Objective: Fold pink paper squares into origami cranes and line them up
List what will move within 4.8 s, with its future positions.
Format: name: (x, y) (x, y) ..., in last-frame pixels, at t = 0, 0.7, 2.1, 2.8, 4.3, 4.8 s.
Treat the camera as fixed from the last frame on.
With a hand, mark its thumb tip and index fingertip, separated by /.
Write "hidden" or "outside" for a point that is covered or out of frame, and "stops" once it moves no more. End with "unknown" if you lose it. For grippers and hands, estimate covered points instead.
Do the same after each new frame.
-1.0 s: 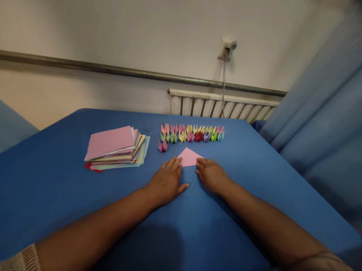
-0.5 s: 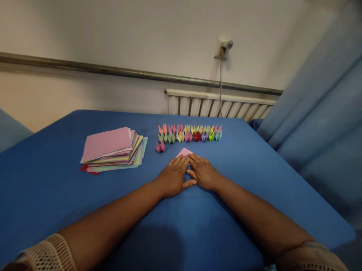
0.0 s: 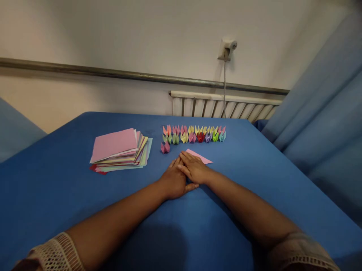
pink origami paper square: (193, 156) (185, 156) (194, 172) (192, 172) (185, 163) (188, 165)
left hand: (198, 187)/(197, 161) (205, 177)/(198, 155) (180, 175)/(186, 171) (180, 178)/(185, 176) (182, 165)/(182, 163) (182, 165)/(181, 170)
right hand: (178, 167)/(179, 154) (192, 163)/(194, 152) (197, 160)/(198, 151) (197, 171)/(189, 168) (192, 169)/(196, 165) (191, 161)/(196, 166)

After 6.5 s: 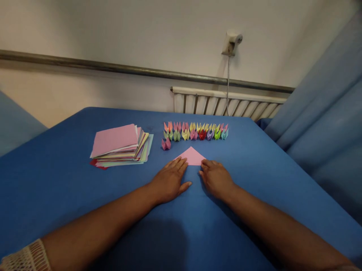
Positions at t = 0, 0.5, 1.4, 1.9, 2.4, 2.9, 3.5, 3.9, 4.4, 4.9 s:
pink origami paper square: (191, 157) (188, 157) (196, 156) (193, 157) (192, 156) (196, 157) (194, 155) (193, 153) (195, 152) (199, 158)
left hand: (191, 184)/(189, 164) (186, 181)/(176, 166) (198, 168)/(193, 153) (198, 178)/(196, 157) (197, 178)/(194, 157) (197, 177)/(195, 156) (191, 165)/(193, 162) (188, 160)/(186, 149) (190, 153)/(187, 150) (183, 161)/(193, 150)
right hand: (200, 172)/(199, 167) (189, 169)/(188, 157) (183, 176)/(185, 156) (198, 161)/(205, 149) (196, 160)/(200, 148) (223, 148)/(221, 139) (195, 164)/(202, 155) (199, 157)/(201, 157) (205, 149)/(206, 143) (208, 157)/(205, 153)

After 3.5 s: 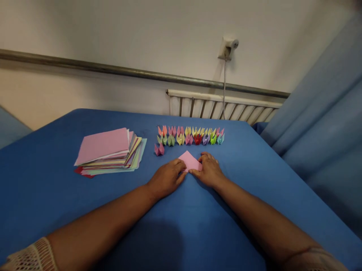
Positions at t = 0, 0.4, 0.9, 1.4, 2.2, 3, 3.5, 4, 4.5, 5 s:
left hand: (186, 173)/(189, 169) (183, 167)/(182, 155) (185, 160)/(182, 157) (177, 168)/(188, 157) (185, 167)/(184, 160) (183, 169)/(182, 158) (181, 170)/(182, 156) (182, 160)/(180, 151) (183, 159)/(181, 158) (182, 158)/(179, 160)
right hand: (191, 170)/(198, 161) (194, 164)/(196, 163) (201, 156)/(202, 149) (203, 163)/(200, 160) (203, 166)/(204, 167) (197, 169)/(202, 158) (196, 171)/(200, 156) (200, 157)/(198, 155) (202, 154)/(202, 156) (203, 154)/(204, 157)

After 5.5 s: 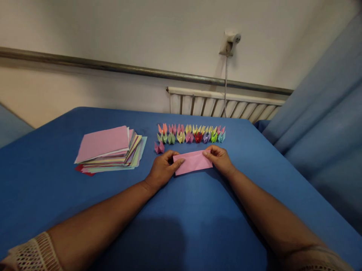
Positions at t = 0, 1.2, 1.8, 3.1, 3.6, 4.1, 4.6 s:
left hand: (184, 160)/(181, 159) (197, 190)/(201, 169) (195, 196)/(198, 171) (199, 198)/(193, 164) (196, 194)/(187, 162) (189, 203)/(178, 174) (193, 184)/(193, 178)
right hand: (203, 153)/(206, 155) (205, 158)/(205, 159) (188, 188)/(192, 167) (187, 178)/(193, 161) (199, 170)/(204, 157) (207, 166)/(209, 155) (202, 167)/(206, 160)

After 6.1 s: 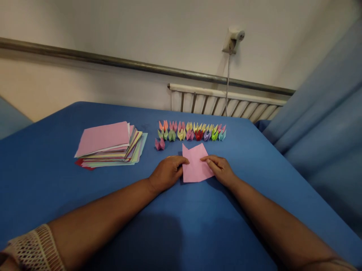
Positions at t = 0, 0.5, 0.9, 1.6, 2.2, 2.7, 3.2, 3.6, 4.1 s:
left hand: (185, 168)/(190, 163) (183, 167)/(190, 163) (185, 163)/(185, 163) (198, 190)/(196, 165) (201, 188)/(196, 160) (196, 196)/(193, 169) (193, 202)/(185, 174) (204, 194)/(200, 163) (198, 186)/(192, 160)
right hand: (208, 161)/(200, 160) (211, 165)/(204, 159) (203, 162)/(202, 161) (190, 179)/(193, 160) (190, 178)/(193, 159) (195, 176)/(196, 159) (198, 175)/(197, 171) (198, 173)/(197, 170) (193, 168)/(199, 155)

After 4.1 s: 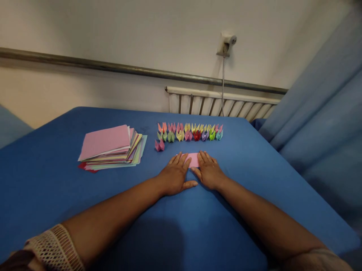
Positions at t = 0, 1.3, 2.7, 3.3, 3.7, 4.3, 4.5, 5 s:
pink origami paper square: (192, 160) (192, 161) (186, 152) (186, 155) (187, 154) (187, 155) (188, 155) (189, 161)
left hand: (198, 184)/(191, 160) (185, 166)/(184, 153) (182, 153)/(180, 155) (188, 158)/(186, 154) (189, 160)/(187, 150) (187, 159)/(182, 159) (187, 159)/(181, 160) (185, 156)/(182, 150)
right hand: (192, 168)/(198, 155) (198, 165)/(202, 156) (193, 152)/(193, 155) (189, 157)/(190, 157) (189, 157)/(190, 155) (189, 159)/(186, 156) (193, 161)/(187, 157) (188, 160)/(193, 163)

